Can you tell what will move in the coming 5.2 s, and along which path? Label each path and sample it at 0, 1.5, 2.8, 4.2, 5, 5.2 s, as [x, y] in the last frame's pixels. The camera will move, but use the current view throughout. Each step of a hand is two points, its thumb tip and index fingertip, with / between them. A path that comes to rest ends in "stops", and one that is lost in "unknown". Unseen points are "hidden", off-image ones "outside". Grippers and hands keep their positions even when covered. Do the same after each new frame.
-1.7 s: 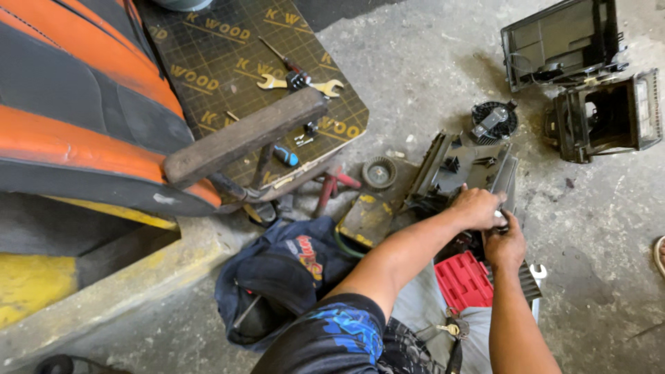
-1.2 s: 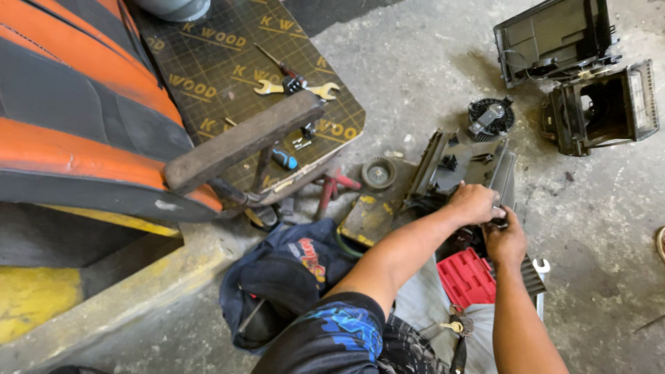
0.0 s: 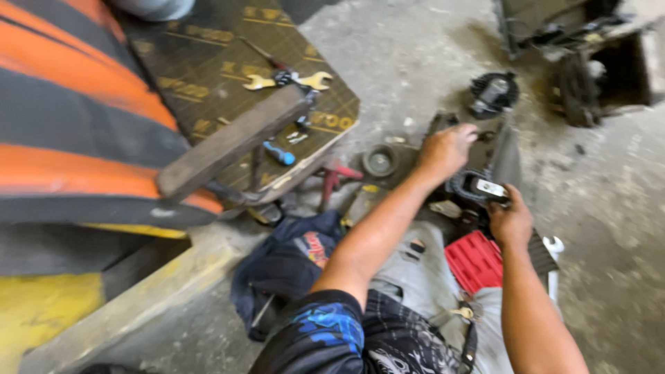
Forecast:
black plastic AC housing with evaporator core: [476, 175] [469, 172] [474, 176] [474, 181] [469, 163] [469, 154]
small metal bit wrench: hidden hidden [539, 280] [438, 273] [458, 277] [458, 277]
left hand: [471, 136]/[471, 130] [507, 213]/[509, 201] [467, 212]/[479, 177] [469, 208]/[486, 188] [498, 207]/[509, 179] [498, 201]/[507, 168]
right hand: [490, 203]/[506, 185] [485, 217]/[491, 212] [547, 264]/[539, 258] [428, 276]/[431, 272] [526, 212]/[524, 216] [507, 155]/[507, 151]

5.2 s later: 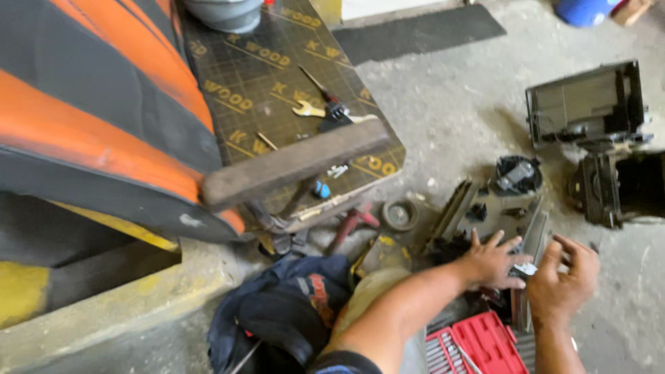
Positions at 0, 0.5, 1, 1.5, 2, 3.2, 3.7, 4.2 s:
black plastic AC housing with evaporator core: [497, 234] [490, 226] [498, 229] [499, 232] [476, 237] [511, 265] [507, 266] [507, 272]
screwdriver with dark red handle: [320, 87] [320, 87] [325, 92] [331, 95] [478, 150] [522, 317] [519, 354] [496, 328]
left hand: [523, 289]/[534, 257] [529, 283]/[538, 265] [528, 298]/[538, 281] [533, 299]/[543, 265] [541, 293]/[545, 255] [476, 299]/[503, 259] [480, 296]/[499, 252] [505, 298]/[505, 268]
right hand: [553, 245]/[552, 242] [373, 128]/[374, 118] [342, 107]/[346, 106] [344, 120]/[340, 109] [488, 175]/[481, 161] [517, 313]/[515, 310] [509, 314]/[510, 317] [503, 308]/[485, 314]

